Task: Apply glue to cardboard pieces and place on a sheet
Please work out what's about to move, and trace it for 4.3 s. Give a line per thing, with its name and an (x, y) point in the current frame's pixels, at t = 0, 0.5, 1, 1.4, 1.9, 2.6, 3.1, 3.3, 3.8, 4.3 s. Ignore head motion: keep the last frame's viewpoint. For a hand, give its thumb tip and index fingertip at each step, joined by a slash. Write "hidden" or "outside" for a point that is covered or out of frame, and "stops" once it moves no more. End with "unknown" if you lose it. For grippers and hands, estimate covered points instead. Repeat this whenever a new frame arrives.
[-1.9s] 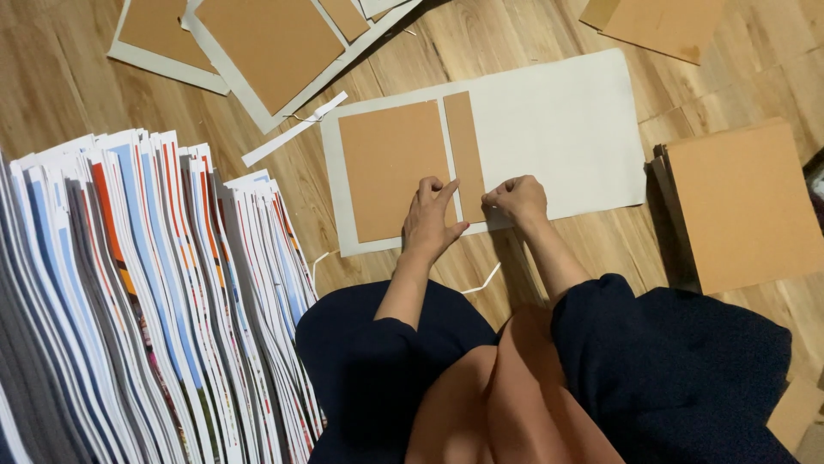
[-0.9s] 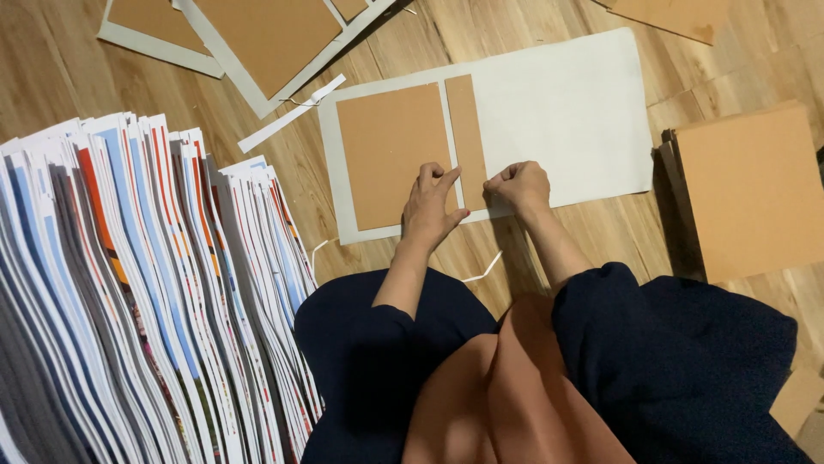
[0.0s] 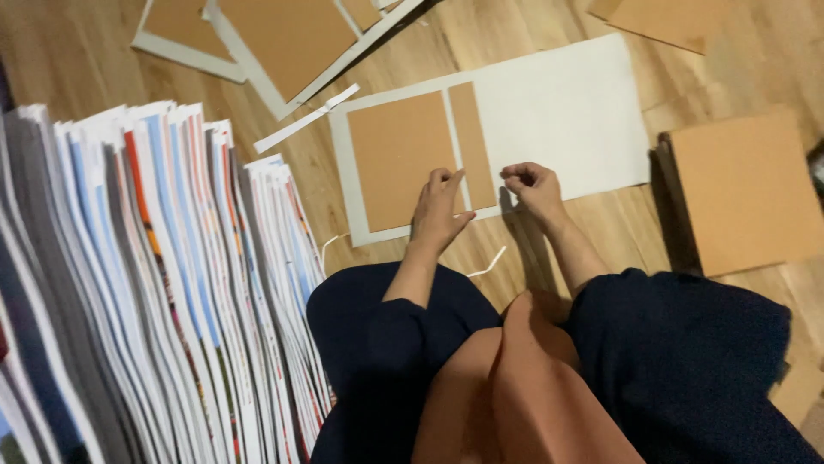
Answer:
narrow cardboard strip: (603, 8) (603, 8) (603, 8) (603, 8) (603, 8) (603, 8) outside outside (582, 68) (499, 133)
left hand: (473, 216)/(463, 175) (434, 210)/(429, 210) (425, 269)/(414, 265) outside/(692, 414) (510, 227)/(496, 223) (466, 196)/(451, 170) (454, 177)/(443, 159) (450, 175)/(442, 157) (467, 194)/(456, 171) (502, 200)/(487, 157)
right hand: (507, 181)/(506, 171) (562, 248)/(562, 235) (534, 278)/(537, 279) (526, 294)/(523, 299) (525, 295)/(537, 293) (643, 57)/(648, 63) (579, 14)/(610, 13) (602, 14)/(630, 13) (590, 132)/(596, 132) (519, 184)/(522, 186)

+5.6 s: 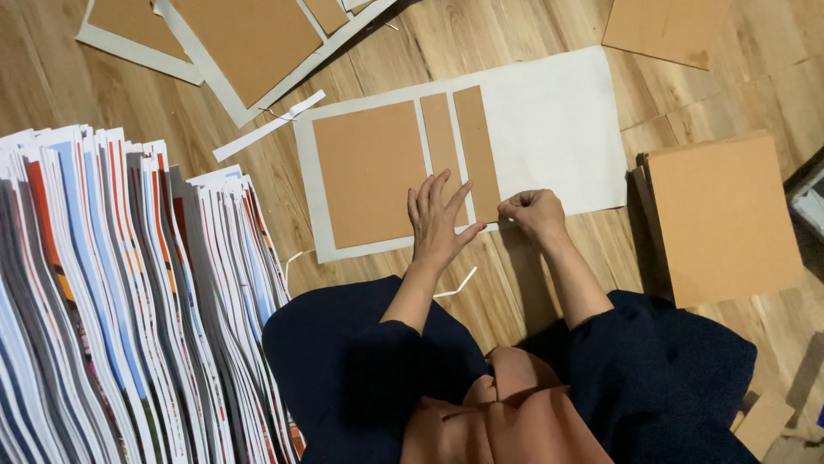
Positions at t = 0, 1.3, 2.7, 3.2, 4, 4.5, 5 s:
left hand: (485, 225)/(471, 183) (483, 223)/(469, 183) (481, 224)/(469, 185) (483, 224)/(468, 186) (480, 223)/(468, 184) (455, 213)/(424, 171) (399, 219)/(372, 192)
right hand: (501, 209)/(502, 210) (503, 209)/(501, 204) (498, 211)/(501, 206) (497, 210)/(501, 205) (497, 211)/(501, 204) (576, 192)/(602, 147) outside

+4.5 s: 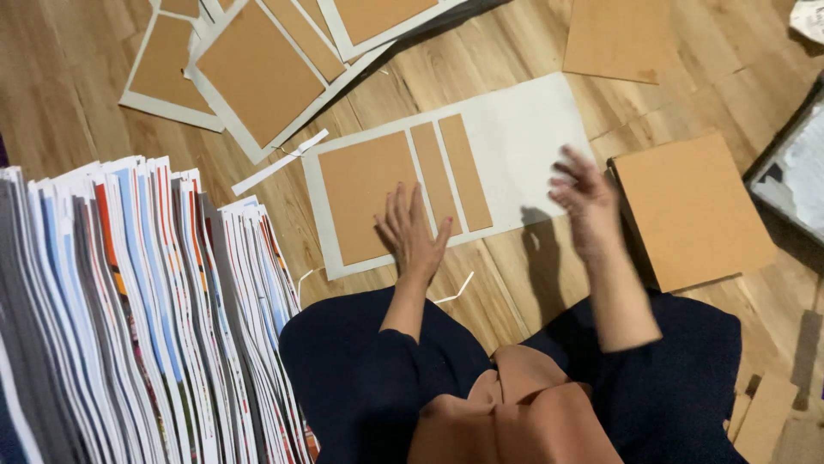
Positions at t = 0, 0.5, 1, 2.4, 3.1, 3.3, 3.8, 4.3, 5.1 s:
paint roller with blue handle: hidden outside outside outside outside outside outside outside (820, 282)
left hand: (449, 220)/(418, 185) (400, 234)/(374, 211) (444, 247)/(429, 218) (462, 242)/(435, 205) (462, 244)/(431, 210) (454, 248)/(430, 215) (448, 254)/(429, 223) (455, 257)/(443, 224) (456, 256)/(443, 222)
right hand: (552, 189)/(569, 149) (760, 200)/outside (478, 237)/(495, 210) (564, 147)/(590, 128) outside outside (823, 353)/outside outside outside

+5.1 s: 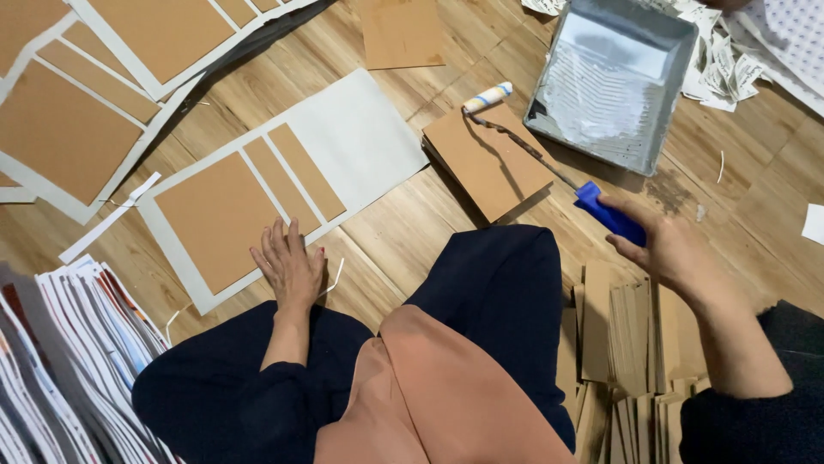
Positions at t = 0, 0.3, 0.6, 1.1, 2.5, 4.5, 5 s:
paint roller with blue handle: (556, 170) (606, 246) (590, 220) (566, 187) (525, 198) hidden hidden
right hand: (613, 243)/(602, 196) (682, 339)/(671, 279) (659, 299)/(651, 251) (644, 276)/(635, 222) (597, 270)/(582, 218) unknown

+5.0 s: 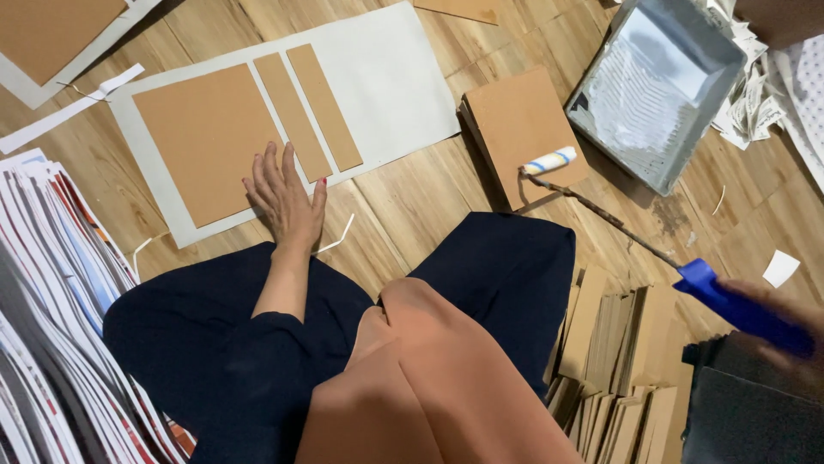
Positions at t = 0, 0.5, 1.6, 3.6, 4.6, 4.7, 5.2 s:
paint roller with blue handle: hidden (652, 253) (665, 260) (637, 251) (625, 163) (625, 147) (625, 147)

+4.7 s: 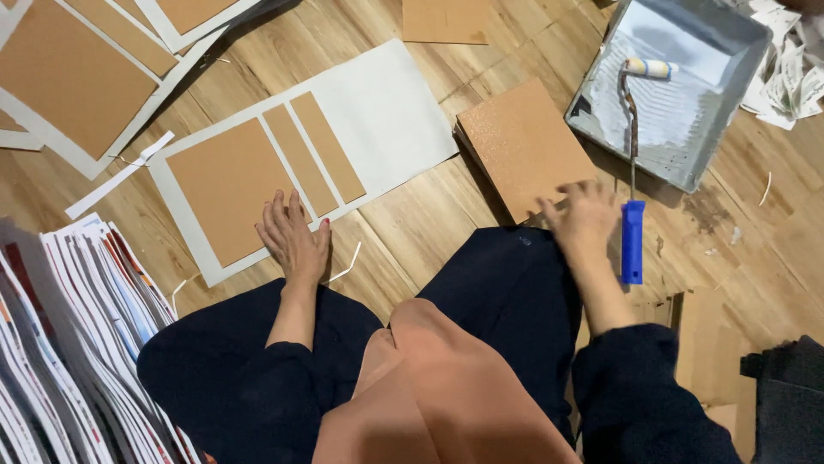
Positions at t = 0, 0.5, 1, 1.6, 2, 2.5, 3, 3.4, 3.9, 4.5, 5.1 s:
large rectangular cardboard panel: (527, 150) (526, 144) (527, 142) (524, 151) (522, 150) (528, 145) (531, 140) (462, 87) (315, 38) (300, 36) (455, 61)
left hand: (324, 223)/(294, 194) (324, 219)/(292, 191) (320, 215)/(290, 187) (513, 199)/(495, 192) (508, 183)/(491, 188) (498, 172)/(489, 184) (483, 165)/(484, 176) (377, 158)/(378, 158) (322, 104)/(341, 108) (283, 85)/(284, 91) (415, 114)/(418, 116)
right hand: (544, 205)/(563, 193) (514, 195)/(524, 194) (521, 188)/(536, 174) (597, 165)/(593, 164) (592, 167)/(590, 176) (603, 159)/(607, 172) (606, 166)/(608, 162) (525, 105)/(524, 90) (390, 76)/(378, 70) (320, 109)/(311, 85) (538, 102)/(535, 97)

